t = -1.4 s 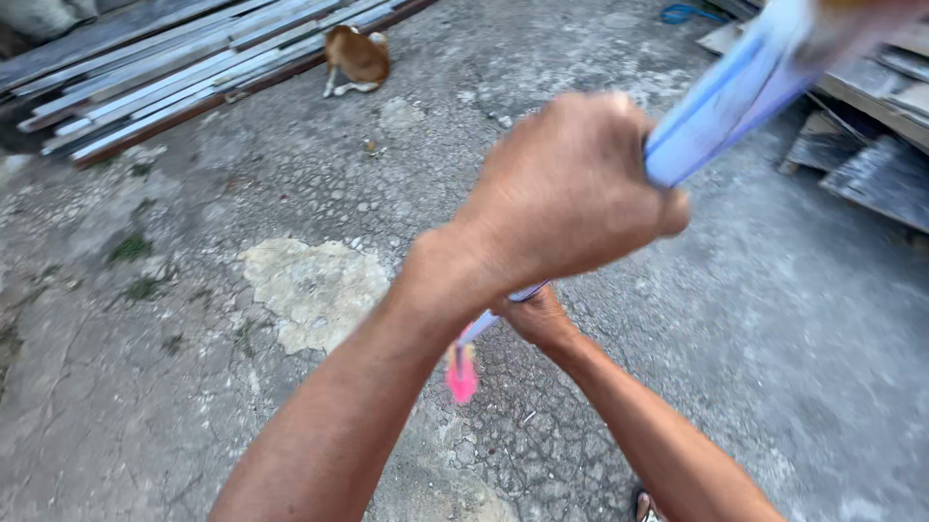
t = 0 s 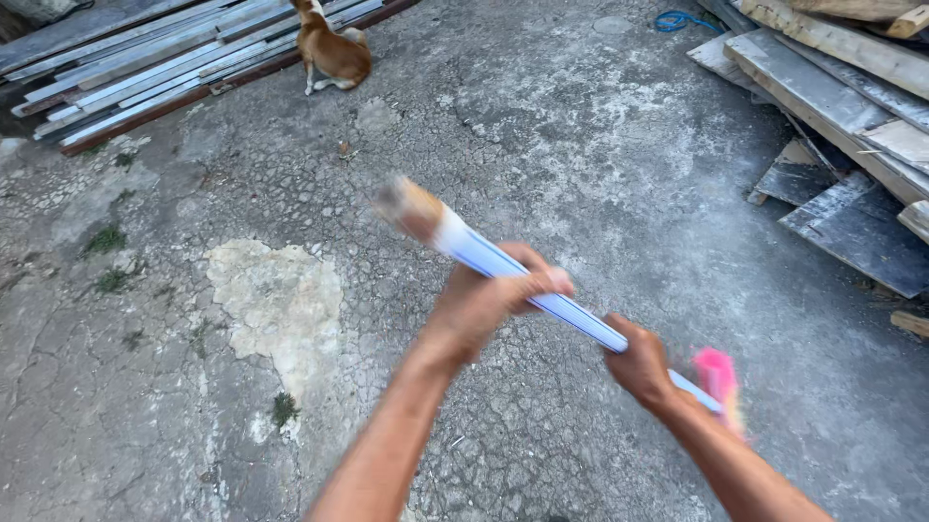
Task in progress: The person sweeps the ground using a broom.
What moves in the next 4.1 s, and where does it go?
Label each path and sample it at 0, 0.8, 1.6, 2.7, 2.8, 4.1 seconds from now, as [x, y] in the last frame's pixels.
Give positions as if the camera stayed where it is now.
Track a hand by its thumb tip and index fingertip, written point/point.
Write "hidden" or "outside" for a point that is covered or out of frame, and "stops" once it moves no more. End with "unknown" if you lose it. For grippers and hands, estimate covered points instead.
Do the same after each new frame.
broom with pale blue handle and pink bristles: [584, 320] [466, 259] [505, 189] [469, 145] [454, 125] [480, 12]
left hand: [563, 276]/[560, 285] [521, 172]/[506, 191] [511, 108]/[502, 115] [468, 57]/[462, 63] [464, 45]/[458, 51] outside
right hand: [601, 333]/[598, 324] [428, 279]/[426, 270] [501, 231]/[495, 226] [467, 190]/[465, 188] [439, 179]/[437, 177] [455, 86]/[447, 85]

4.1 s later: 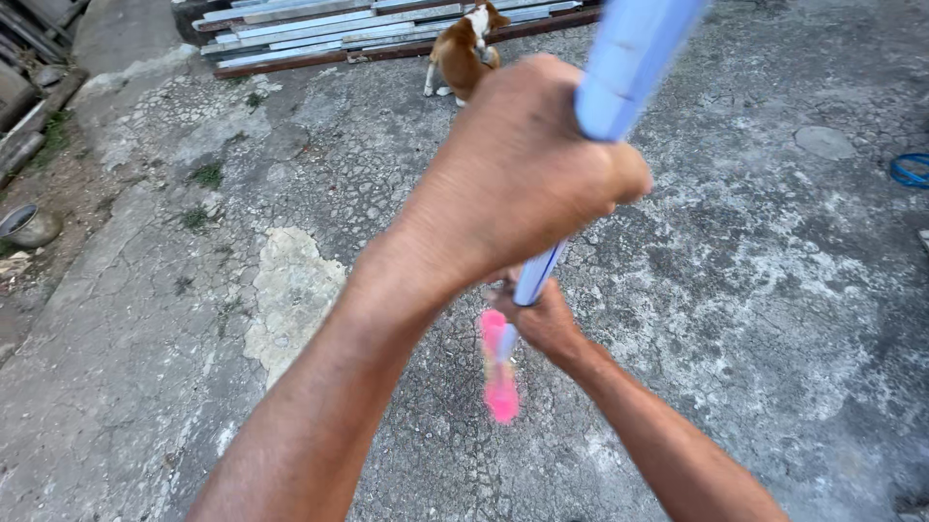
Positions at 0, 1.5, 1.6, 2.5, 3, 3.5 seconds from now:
broom with pale blue handle and pink bristles: [536, 277] [631, 235] [613, 218] [567, 131] [529, 68] [598, 84]
left hand: [605, 183]/[594, 207] [640, 168]/[626, 175] [623, 142]/[612, 148] [559, 41]/[553, 47] outside outside/[588, 3]
right hand: [492, 300]/[484, 290] [619, 270]/[616, 265] [605, 255]/[601, 248] [562, 182]/[558, 179] [483, 136]/[488, 116] [593, 145]/[584, 142]

